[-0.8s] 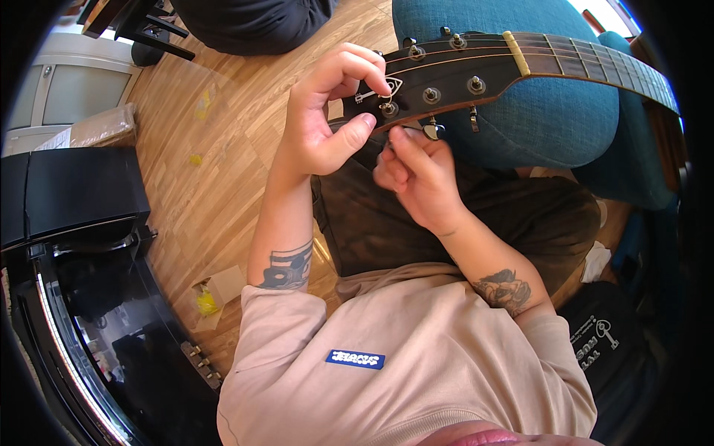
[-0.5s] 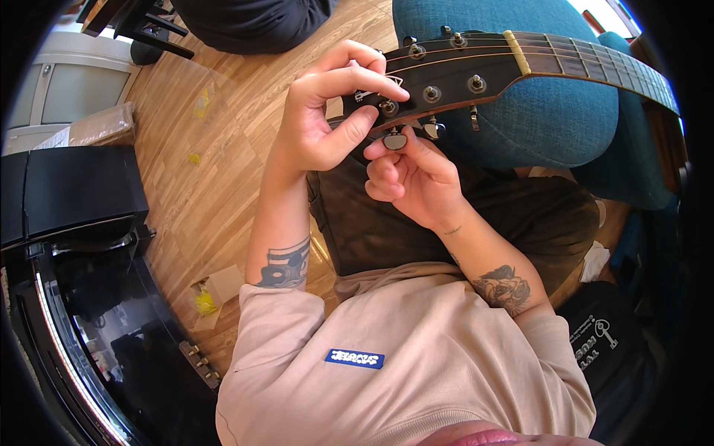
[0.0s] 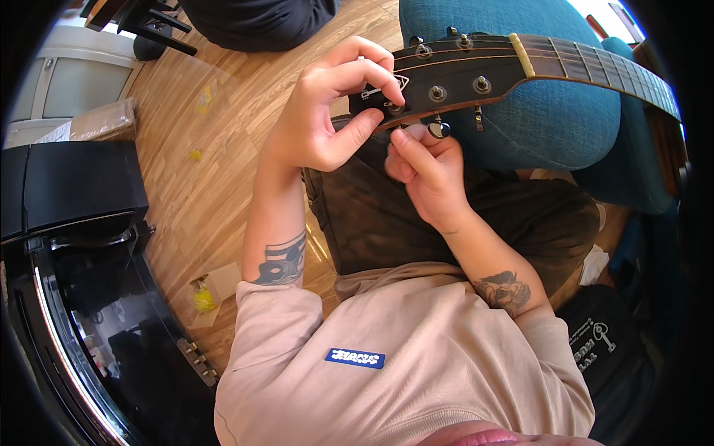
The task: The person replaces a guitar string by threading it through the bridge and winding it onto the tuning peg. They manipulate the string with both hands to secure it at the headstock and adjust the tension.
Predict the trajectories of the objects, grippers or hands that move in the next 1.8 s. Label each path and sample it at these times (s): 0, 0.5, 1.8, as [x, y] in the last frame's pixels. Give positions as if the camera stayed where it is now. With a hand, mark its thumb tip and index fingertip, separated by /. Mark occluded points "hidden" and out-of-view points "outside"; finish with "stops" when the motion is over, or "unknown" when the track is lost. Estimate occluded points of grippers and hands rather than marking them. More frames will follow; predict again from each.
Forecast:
left hand: [371, 114]/[393, 99] [380, 103]/[390, 98] [381, 88]/[390, 92]

